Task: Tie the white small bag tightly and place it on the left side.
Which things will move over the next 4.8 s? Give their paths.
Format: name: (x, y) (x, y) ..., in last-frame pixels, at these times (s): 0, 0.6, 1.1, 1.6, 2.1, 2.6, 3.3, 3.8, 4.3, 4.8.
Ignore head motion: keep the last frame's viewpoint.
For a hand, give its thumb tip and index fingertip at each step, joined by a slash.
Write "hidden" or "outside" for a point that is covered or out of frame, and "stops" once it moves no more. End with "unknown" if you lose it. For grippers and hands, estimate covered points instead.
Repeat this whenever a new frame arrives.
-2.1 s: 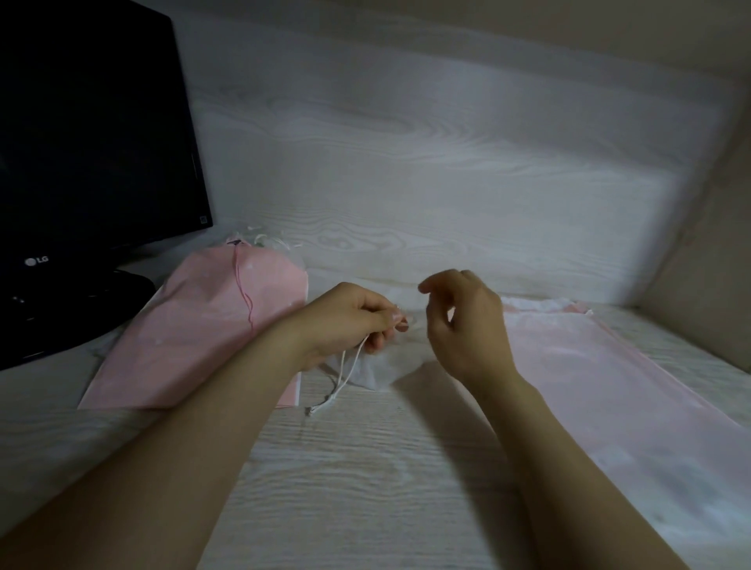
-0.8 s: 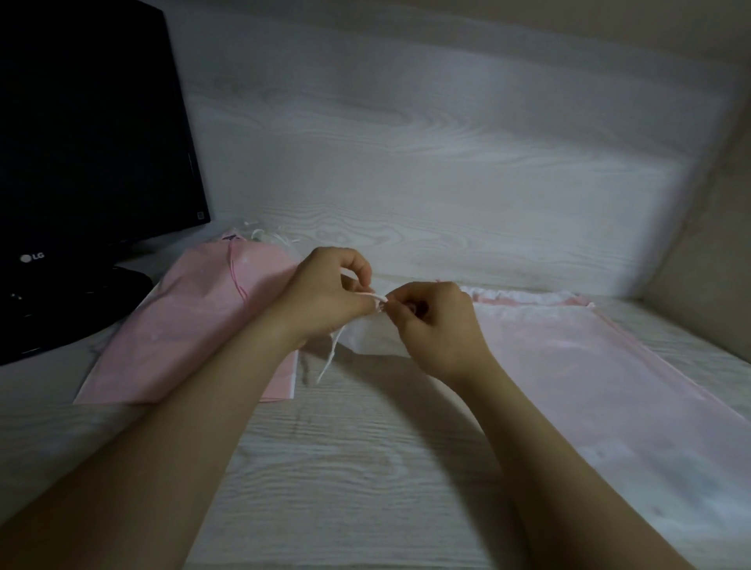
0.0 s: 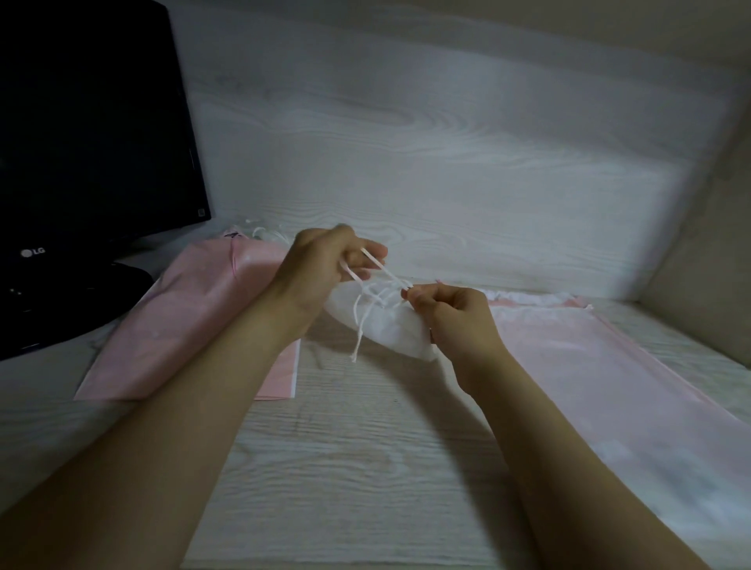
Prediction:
translucent white drawstring bag: (387, 315) (378, 316) (385, 316) (392, 306) (395, 262) (433, 225) (260, 310) (264, 311) (252, 314) (206, 302)
left hand: (361, 245)/(383, 261) (314, 241)/(293, 245) (303, 262)/(305, 272) (345, 284)/(357, 262) (364, 247)/(371, 227) outside/(417, 6) (224, 145)/(194, 129) (250, 270)/(228, 235) (264, 294)/(223, 249) (291, 250)/(298, 223)
right hand: (414, 294)/(404, 304) (413, 306)/(405, 311) (433, 308)/(424, 312) (445, 277)/(441, 292) (439, 245)/(435, 216) (632, 60)/outside (338, 268)/(323, 217) (287, 293)/(314, 258) (273, 306)/(285, 301) (338, 307)/(320, 305)

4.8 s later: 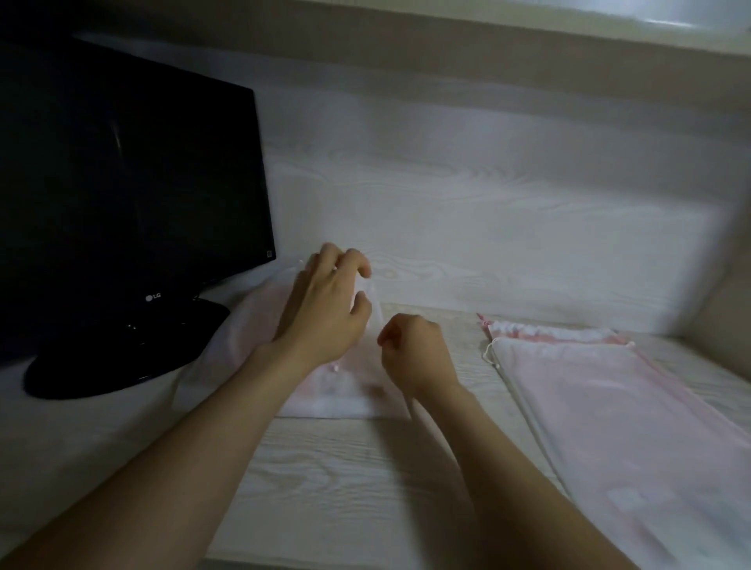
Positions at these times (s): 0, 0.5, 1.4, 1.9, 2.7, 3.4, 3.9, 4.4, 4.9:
translucent white drawstring bag: (616, 435) (616, 435) (420, 294) (430, 319) (446, 315) (439, 317) (436, 313) (441, 315) (441, 322)
left hand: (360, 298)/(366, 275) (463, 373)/(464, 379) (410, 313)/(376, 246) (388, 292)/(382, 293) (401, 315)/(400, 292) (356, 287)/(355, 295) (333, 275)/(333, 282) (319, 288)/(317, 279) (362, 282)/(362, 280)
right hand: (396, 345)/(379, 343) (514, 380)/(511, 369) (486, 318)/(465, 311) (502, 354)/(490, 332) (540, 325)/(532, 307) (551, 328)/(551, 339) (572, 314)/(543, 299) (561, 335)/(551, 326) (551, 354)/(533, 359)

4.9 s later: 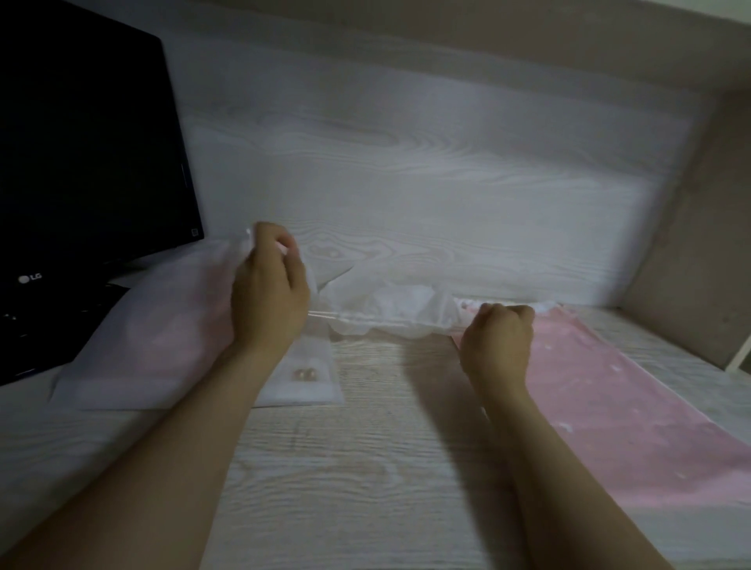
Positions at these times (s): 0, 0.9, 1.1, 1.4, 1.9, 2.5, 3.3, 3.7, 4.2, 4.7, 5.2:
translucent white drawstring bag: (387, 300) (391, 301) (391, 322) (389, 322) (390, 306) (394, 304) (395, 310) (389, 322) (399, 327) (404, 358) (410, 350)
left hand: (290, 253)/(289, 251) (276, 263)/(263, 287) (321, 293)/(305, 312) (335, 309)/(317, 333) (375, 336)/(360, 344) (347, 290)/(335, 317) (359, 295)/(346, 316) (363, 296)/(350, 320) (369, 296)/(356, 303) (371, 319)/(410, 289) (396, 332)/(400, 323)
right hand: (494, 325)/(477, 331) (496, 305)/(493, 338) (460, 332)/(470, 348) (442, 309)/(467, 349) (406, 330)/(412, 326) (409, 313)/(432, 347) (443, 319)/(446, 298) (427, 318)/(392, 310) (394, 349)/(360, 352) (387, 311)/(386, 348) (455, 315)/(442, 328)

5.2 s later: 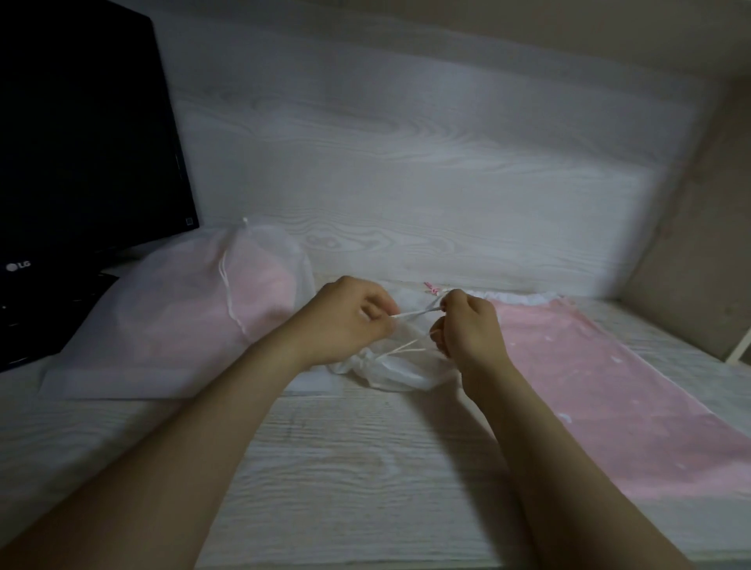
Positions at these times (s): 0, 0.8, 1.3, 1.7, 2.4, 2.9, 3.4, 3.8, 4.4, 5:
translucent white drawstring bag: (408, 341) (405, 336) (408, 338) (407, 340) (394, 347) (388, 342) (389, 327) (386, 323) (388, 331) (376, 320)
left hand: (395, 323)/(398, 313) (376, 317)/(387, 331) (401, 338)/(401, 356) (396, 315)/(401, 348) (394, 307)/(396, 334) (367, 324)/(374, 318) (378, 317)/(387, 320) (362, 275)/(371, 298) (390, 305)/(391, 318) (309, 222)/(291, 245)
right hand: (454, 305)/(440, 318) (386, 375)/(392, 382) (442, 268)/(441, 293) (441, 238)/(421, 243) (367, 332)/(383, 301) (384, 314)/(380, 314) (396, 296)/(386, 310) (398, 292)/(390, 307) (399, 287)/(389, 302) (396, 297)/(390, 313)

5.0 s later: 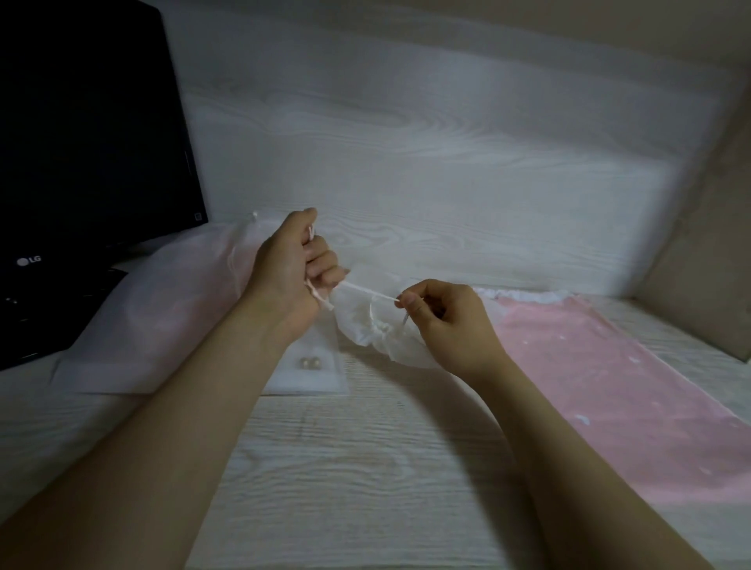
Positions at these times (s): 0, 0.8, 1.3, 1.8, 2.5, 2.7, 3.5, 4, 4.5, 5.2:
translucent white drawstring bag: (387, 317) (392, 314) (392, 307) (401, 308) (405, 325) (401, 331) (403, 333) (406, 328) (418, 320) (401, 327)
left hand: (320, 217)/(302, 240) (372, 336)/(368, 348) (368, 325)/(362, 340) (371, 294)/(343, 311) (380, 256)/(364, 282) (382, 256)/(366, 282) (395, 287)/(395, 307) (397, 310)/(402, 317) (399, 344)/(407, 356) (395, 304)/(397, 323)
right hand: (408, 294)/(401, 310) (403, 309)/(397, 326) (406, 302)/(420, 329) (421, 277)/(436, 311) (409, 306)/(407, 319) (407, 307)/(408, 320) (411, 293)/(403, 305) (419, 290)/(414, 295) (453, 257)/(444, 254) (419, 293)/(407, 279)

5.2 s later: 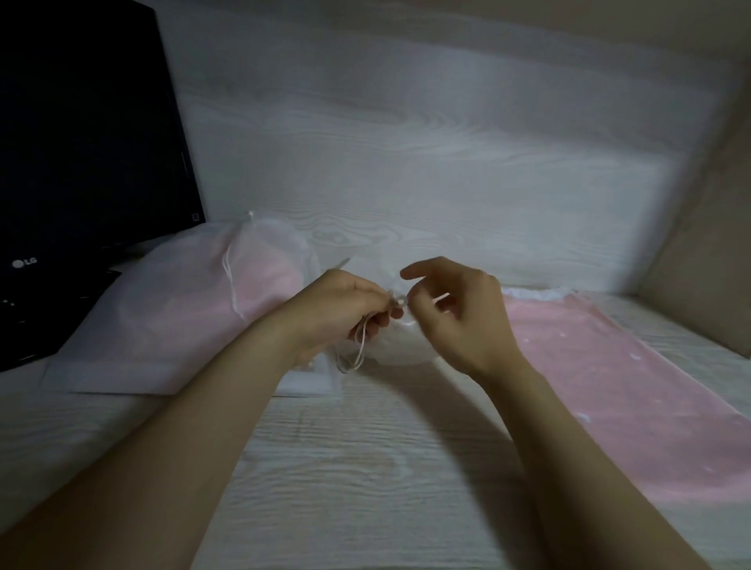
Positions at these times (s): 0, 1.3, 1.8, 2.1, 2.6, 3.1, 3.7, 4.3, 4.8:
translucent white drawstring bag: (399, 326) (396, 325) (393, 322) (390, 321) (396, 316) (404, 316) (408, 311) (500, 207) (266, 260)
left hand: (393, 303)/(395, 322) (379, 303)/(396, 296) (382, 256)/(392, 271) (332, 199)/(305, 237) (350, 306)/(337, 302) (371, 325)/(375, 329) (365, 303)/(398, 231) (496, 25)/(485, 45) (244, 100)/(176, 76)
right hand: (417, 291)/(404, 278) (402, 305)/(399, 315) (410, 296)/(406, 305) (412, 294)/(409, 304) (442, 311)/(429, 315) (468, 317)/(452, 297) (467, 287)/(456, 267) (628, 147)/(735, 64) (366, 242)/(335, 205)

